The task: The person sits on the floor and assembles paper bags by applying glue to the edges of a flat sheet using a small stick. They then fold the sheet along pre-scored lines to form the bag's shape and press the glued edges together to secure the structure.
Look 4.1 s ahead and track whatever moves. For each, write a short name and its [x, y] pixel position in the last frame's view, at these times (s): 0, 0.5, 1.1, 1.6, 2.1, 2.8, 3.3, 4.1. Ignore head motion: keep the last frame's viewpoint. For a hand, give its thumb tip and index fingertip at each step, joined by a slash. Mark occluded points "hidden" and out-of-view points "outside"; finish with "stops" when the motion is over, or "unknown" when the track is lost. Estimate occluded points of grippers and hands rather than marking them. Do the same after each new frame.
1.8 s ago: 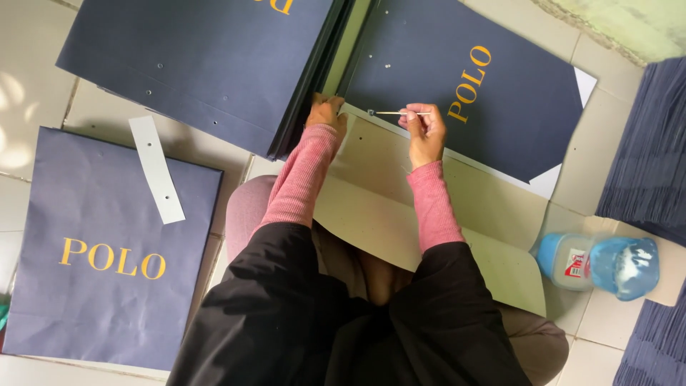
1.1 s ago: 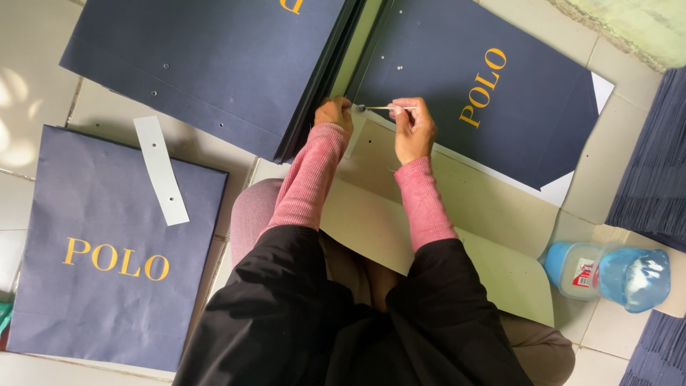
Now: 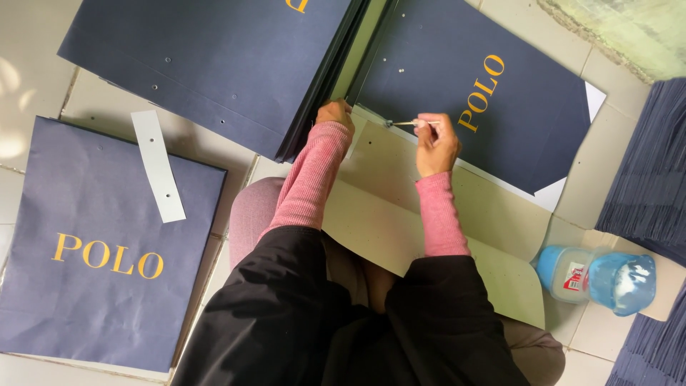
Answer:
thin wooden glue stick: [412, 123] [381, 109] [378, 105] [428, 132] [414, 126] [408, 116] [459, 147] [389, 110]
right hand: [424, 123]/[420, 116] [396, 108]/[392, 102] [391, 105]/[386, 99] [441, 132]/[437, 125] [430, 125]/[428, 119] [421, 114]/[419, 109] [475, 147]/[474, 142] [404, 108]/[403, 102]

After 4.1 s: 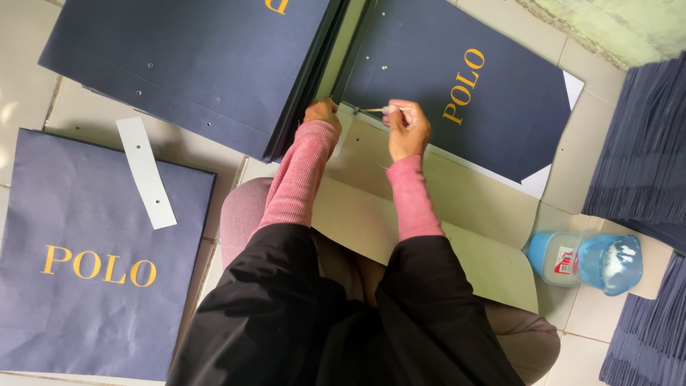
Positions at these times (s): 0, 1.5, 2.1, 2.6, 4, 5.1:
thin wooden glue stick: [377, 110] [454, 147] [469, 163] [649, 283] [674, 281] [469, 151]
left hand: [332, 118]/[337, 113] [331, 117]/[336, 112] [330, 114]/[335, 111] [327, 120]/[328, 102] [337, 128]/[337, 109] [339, 133]/[337, 123]
right hand: [392, 108]/[390, 102] [464, 144]/[462, 139] [484, 163]/[484, 157] [661, 296]/[658, 287] outside/[684, 286] [484, 147]/[479, 147]

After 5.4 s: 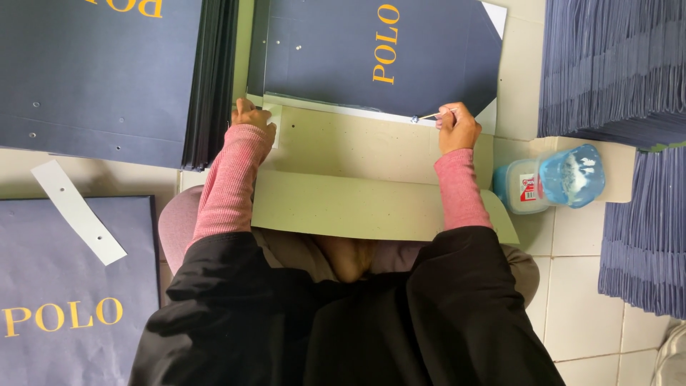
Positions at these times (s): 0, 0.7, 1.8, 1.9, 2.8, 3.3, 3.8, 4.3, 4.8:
thin wooden glue stick: [431, 116] [421, 114] [441, 125] [439, 126] [428, 136] [430, 134] [400, 127] [457, 135] [448, 130]
right hand: [445, 107]/[439, 110] [435, 109]/[428, 110] [451, 129]/[443, 127] [446, 133]/[440, 128] [432, 145]/[428, 138] [438, 147]/[434, 139] [403, 141]/[399, 130] [464, 151]/[460, 141] [461, 144]/[460, 139]

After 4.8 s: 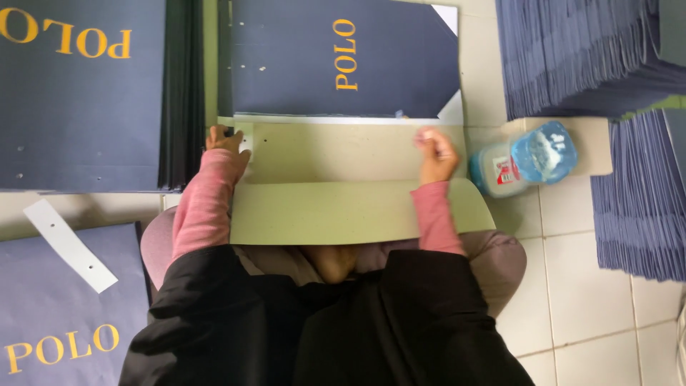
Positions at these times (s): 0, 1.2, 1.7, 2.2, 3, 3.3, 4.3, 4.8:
thin wooden glue stick: [415, 124] [560, 158] [584, 150] [520, 120] [432, 113] [405, 111] [418, 112] [399, 111]
left hand: [248, 152]/[241, 134] [371, 177]/[366, 151] [363, 169]/[358, 141] stops
right hand: [429, 136]/[427, 132] [569, 155]/[565, 150] [605, 150]/[602, 141] [544, 120]/[535, 118] [438, 107]/[434, 110] [414, 105]/[409, 108] [431, 103]/[424, 106] [403, 103]/[397, 106]

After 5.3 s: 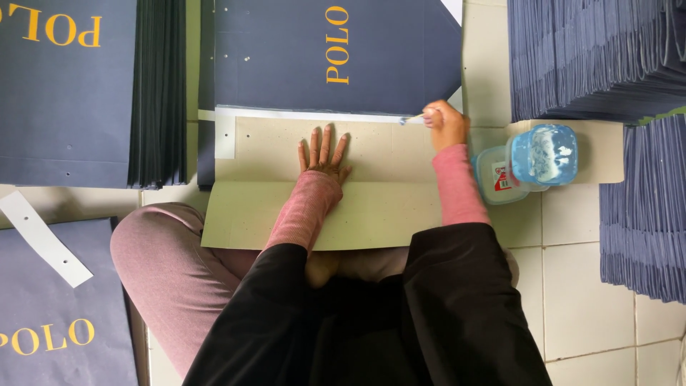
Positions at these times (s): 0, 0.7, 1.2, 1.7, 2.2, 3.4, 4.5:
thin wooden glue stick: [418, 117] [459, 117] [550, 165] [555, 161] [561, 159] [587, 157] [444, 114]
right hand: [431, 108]/[424, 111] [472, 114]/[464, 115] [553, 163]/[544, 164] [563, 159]/[556, 157] [568, 158]/[563, 156] [605, 155]/[596, 159] [451, 107]/[447, 110]

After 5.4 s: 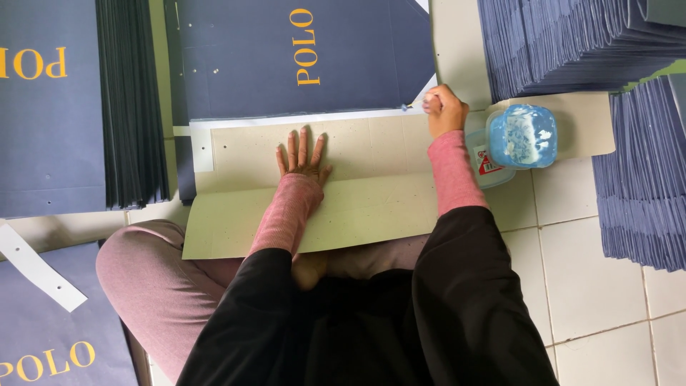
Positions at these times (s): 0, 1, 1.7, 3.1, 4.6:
thin wooden glue stick: [419, 104] [561, 127] [544, 129] [449, 105] [452, 107]
right hand: [432, 93]/[426, 97] [578, 132]/[574, 121] [557, 128]/[557, 124] [458, 103]/[454, 101] [462, 105]/[456, 105]

